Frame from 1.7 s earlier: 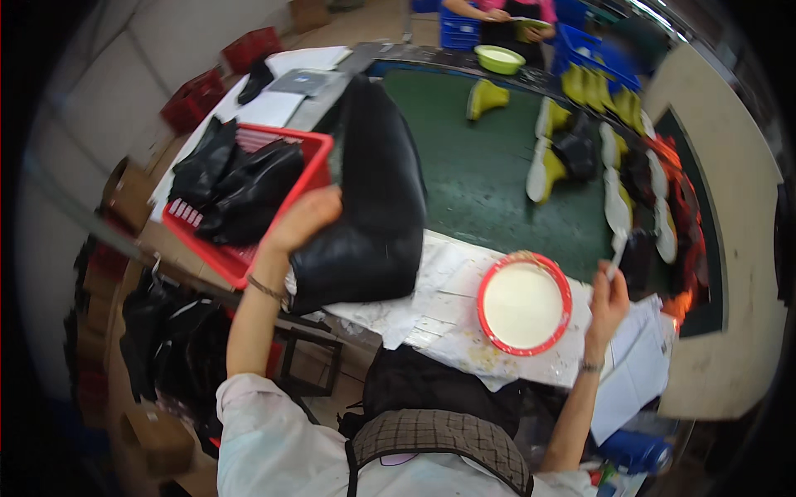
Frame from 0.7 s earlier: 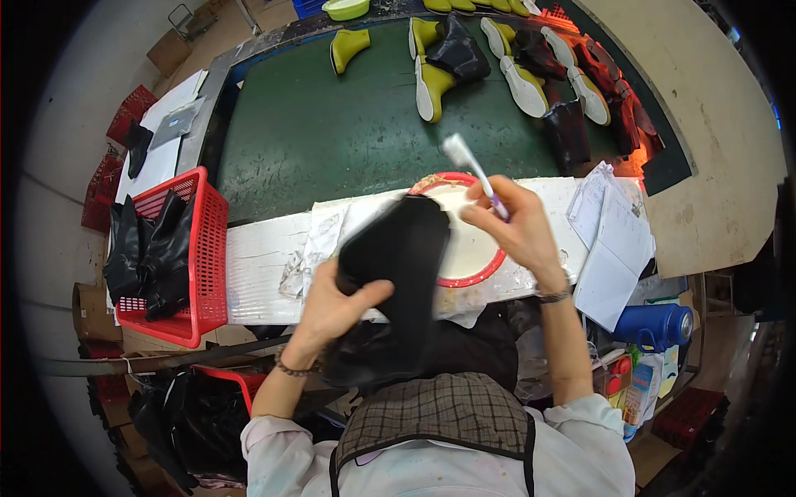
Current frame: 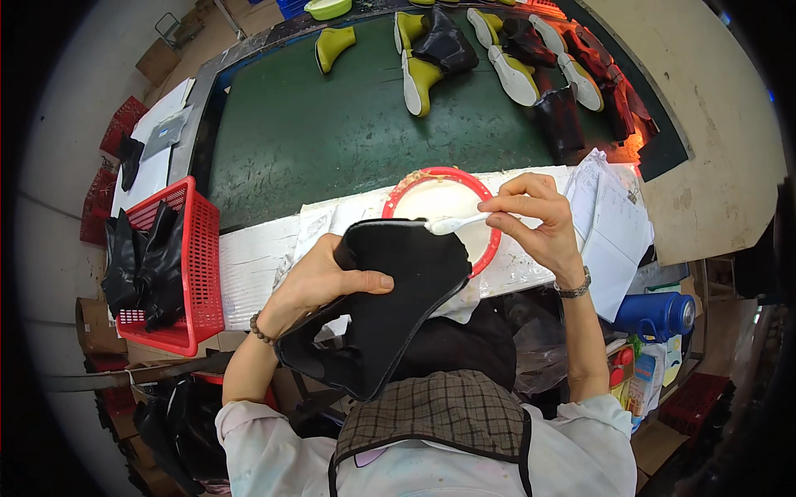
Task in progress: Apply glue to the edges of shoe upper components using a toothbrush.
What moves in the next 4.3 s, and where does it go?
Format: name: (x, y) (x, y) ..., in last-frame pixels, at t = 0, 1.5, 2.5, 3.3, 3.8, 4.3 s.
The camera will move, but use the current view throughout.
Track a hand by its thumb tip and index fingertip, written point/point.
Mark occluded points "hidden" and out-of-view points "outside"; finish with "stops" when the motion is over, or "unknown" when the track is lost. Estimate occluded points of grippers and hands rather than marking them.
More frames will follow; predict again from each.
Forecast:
black boot upper: (379, 304) (350, 164) (361, 208) (413, 225) (425, 210) (383, 194)
white and purple toothbrush: (473, 220) (370, 237) (496, 224) (496, 144) (496, 98) (504, 110)
left hand: (389, 280)/(391, 262) (307, 155)/(309, 131) (365, 288)/(312, 212) (359, 304)/(394, 247) (364, 280)/(404, 245) (366, 277)/(346, 222)
right hand: (492, 222)/(489, 208) (364, 251)/(355, 224) (511, 226)/(510, 214) (473, 192)/(501, 126) (429, 125)/(497, 76) (471, 125)/(493, 96)

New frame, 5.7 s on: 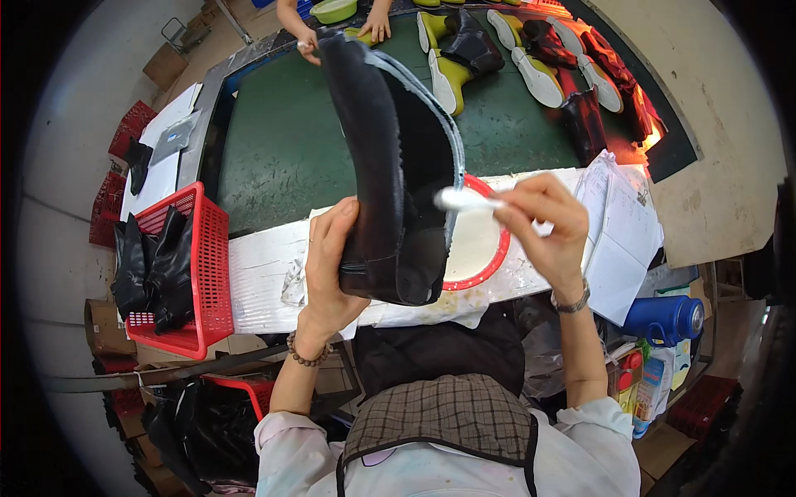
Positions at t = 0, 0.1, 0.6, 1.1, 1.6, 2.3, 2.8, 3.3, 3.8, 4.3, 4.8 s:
black boot upper: (392, 180) (393, 177) (263, 172) (322, 186) (356, 273) (333, 239) (367, 260) (360, 277) (414, 316) (376, 271) (506, 90)
white and purple toothbrush: (488, 203) (488, 198) (468, 271) (500, 222) (477, 213) (510, 188) (491, 142) (466, 213) (442, 225) (475, 198) (571, 187)
left hand: (382, 258)/(348, 201) (387, 257)/(347, 200) (362, 245)/(297, 221) (340, 272)/(287, 212) (289, 328)/(303, 259) (291, 322)/(301, 252) (310, 344)/(322, 266) (295, 349)/(306, 287) (324, 357)/(371, 290) (305, 340)/(337, 260) (493, 88)/(507, 95)
right hand: (495, 216)/(497, 196) (498, 209)/(501, 187) (475, 279)/(479, 255) (515, 231)/(514, 223) (495, 216)/(493, 200) (503, 212)/(507, 185) (447, 219)/(493, 135) (489, 216)/(486, 199) (455, 224)/(449, 205) (486, 198)/(482, 188) (569, 192)/(559, 194)

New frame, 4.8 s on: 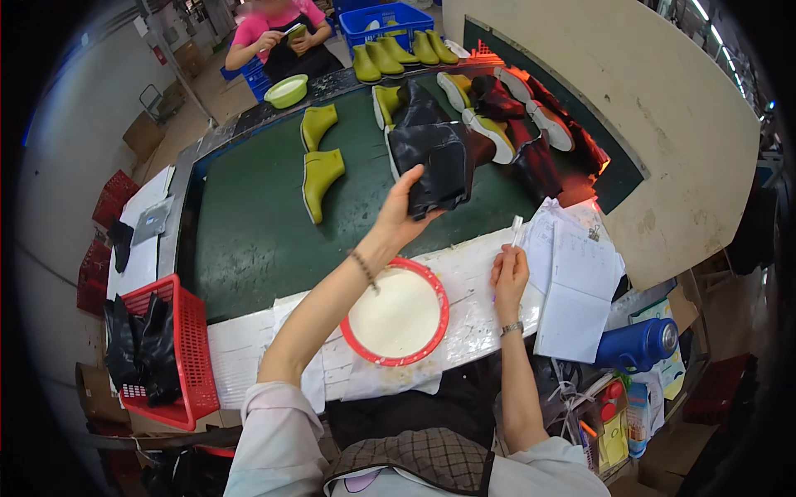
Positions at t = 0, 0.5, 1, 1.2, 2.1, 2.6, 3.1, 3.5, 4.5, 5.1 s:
black boot upper: (432, 165) (465, 184) stops
white and purple toothbrush: (514, 242) (509, 234) (416, 265) (321, 326) (318, 314) (276, 341) (295, 376) (471, 251) (241, 343) (483, 282)
large white cloth: (305, 360) (305, 360) (299, 359) (281, 327) (305, 330) (287, 324) (287, 324) (287, 324) (236, 372) (251, 337)
small crumpled stained rag: hidden hidden hidden hidden hidden (263, 342) (276, 360) (221, 337) hidden hidden
left hand: (417, 167)/(435, 168) (342, 208)/(350, 193) (286, 335)/(273, 328) (257, 322)/(264, 311) (278, 337)/(270, 327) (233, 340)/(249, 312) (237, 329)/(249, 345) (203, 329)/(212, 327) (256, 370)/(263, 354) (234, 349)/(248, 338)
right hand: (512, 248)/(503, 251) (508, 241)/(497, 240) (422, 296)/(417, 278) (343, 346)/(337, 327) (328, 344)/(328, 324) (302, 358)/(291, 341) (308, 384)/(308, 395) (457, 285)/(468, 267) (260, 376)/(267, 353) (486, 285)/(488, 272)

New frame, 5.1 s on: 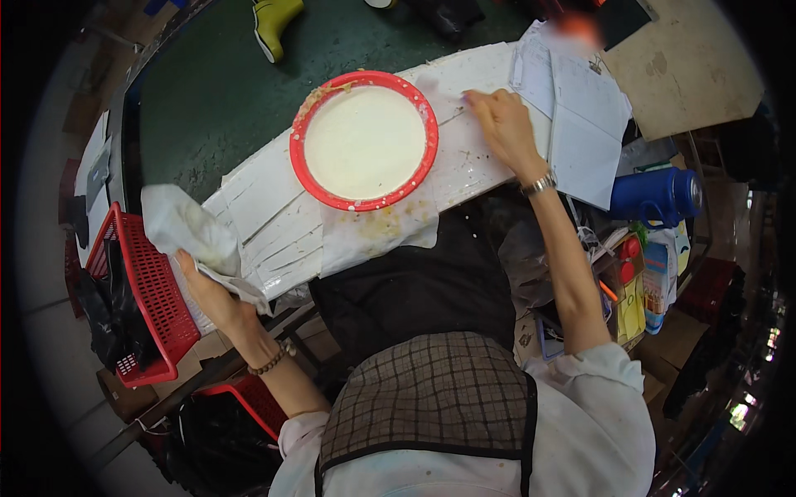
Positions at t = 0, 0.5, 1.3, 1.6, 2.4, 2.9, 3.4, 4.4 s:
black boot upper: (122, 304) (122, 304) (122, 304) (122, 304) (122, 304) (122, 304) (130, 311) (310, 257)
white and purple toothbrush: (470, 104) (464, 143) (464, 143) (464, 143) (464, 143) (465, 113) (466, 93) (230, 97)
large white cloth: (197, 236) (487, 239) (496, 235) (356, 272) (232, 241) stops
left hand: (178, 259)/(191, 238) (461, 295)/(449, 237) (445, 306)/(441, 263) (341, 265)/(340, 249) (343, 251)/(339, 242) (322, 268)/(322, 273) (142, 294)/(121, 291) (263, 270)/(290, 275)
right hand: (475, 106)/(475, 92) (503, 234)/(491, 218) (509, 240)/(500, 238) (431, 256)/(419, 218) (422, 154)/(415, 113) (441, 119)/(432, 116) (474, 99)/(473, 104) (328, 167)/(301, 86)

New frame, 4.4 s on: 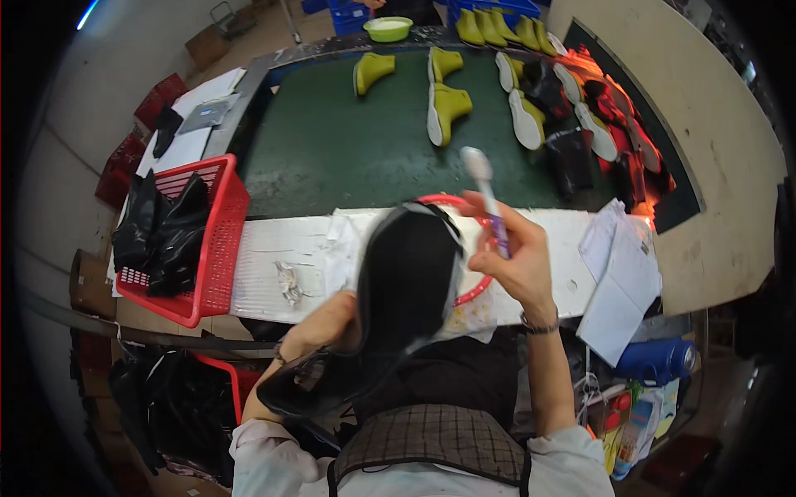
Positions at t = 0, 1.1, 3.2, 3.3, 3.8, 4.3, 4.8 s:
black boot upper: (386, 311) (378, 331) (386, 226) (388, 226) (385, 216) (367, 190) (350, 298)
white and purple toothbrush: (489, 203) (483, 252) (481, 247) (475, 248) (472, 241) (454, 273) (474, 238)
left hand: (352, 299)/(358, 315) (378, 311)/(375, 303) (370, 302)/(351, 238) (371, 305)/(354, 240) (375, 295)/(352, 234) (361, 262)/(330, 204) (291, 343)/(289, 276)
right hand: (463, 258)/(470, 195) (499, 264)/(504, 252) (500, 262)/(501, 251) (497, 262)/(498, 251) (491, 255)/(495, 237) (481, 283)/(480, 268) (492, 248)/(494, 233)

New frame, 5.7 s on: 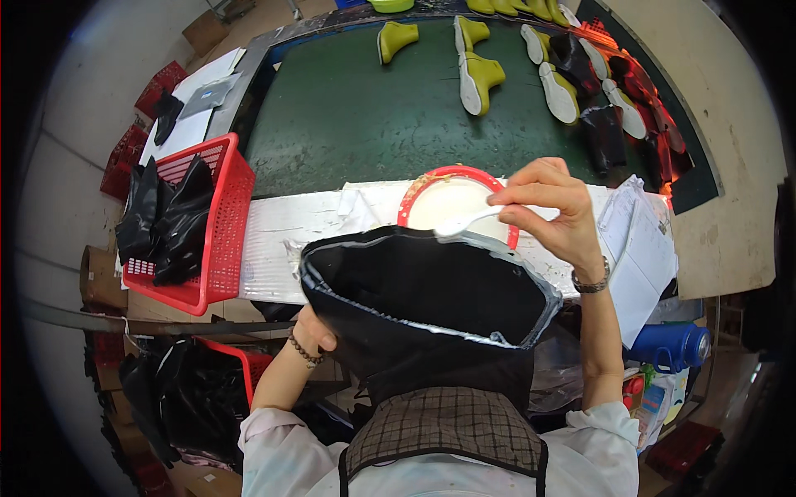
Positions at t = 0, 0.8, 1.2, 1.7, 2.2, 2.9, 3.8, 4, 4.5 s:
black boot upper: (423, 311) (426, 320) (383, 270) (494, 66) (500, 38) (516, 47) stops
black boot upper: (184, 224) (184, 224) (184, 224) (184, 224) (184, 224) (180, 217) (394, 241) (455, 295) (403, 305)
white and purple toothbrush: (481, 215) (478, 225) (519, 217) (582, 183) (573, 191) (583, 183) (472, 91) (446, 133) (485, 187)
left hand: (332, 350)/(374, 290) (329, 352)/(391, 306) (291, 325)/(336, 251) (468, 69)/(483, 76) (497, 54)/(502, 46) (188, 195)/(174, 191) (356, 243)/(380, 252) (424, 302)/(442, 305) (411, 299)/(410, 271)
right hand: (499, 223)/(498, 204) (489, 229)/(488, 209) (521, 223)/(520, 210) (574, 198)/(574, 190) (566, 206)/(566, 198) (581, 195)/(579, 188) (453, 156)/(446, 109) (435, 206)/(429, 172) (489, 213)/(494, 199)

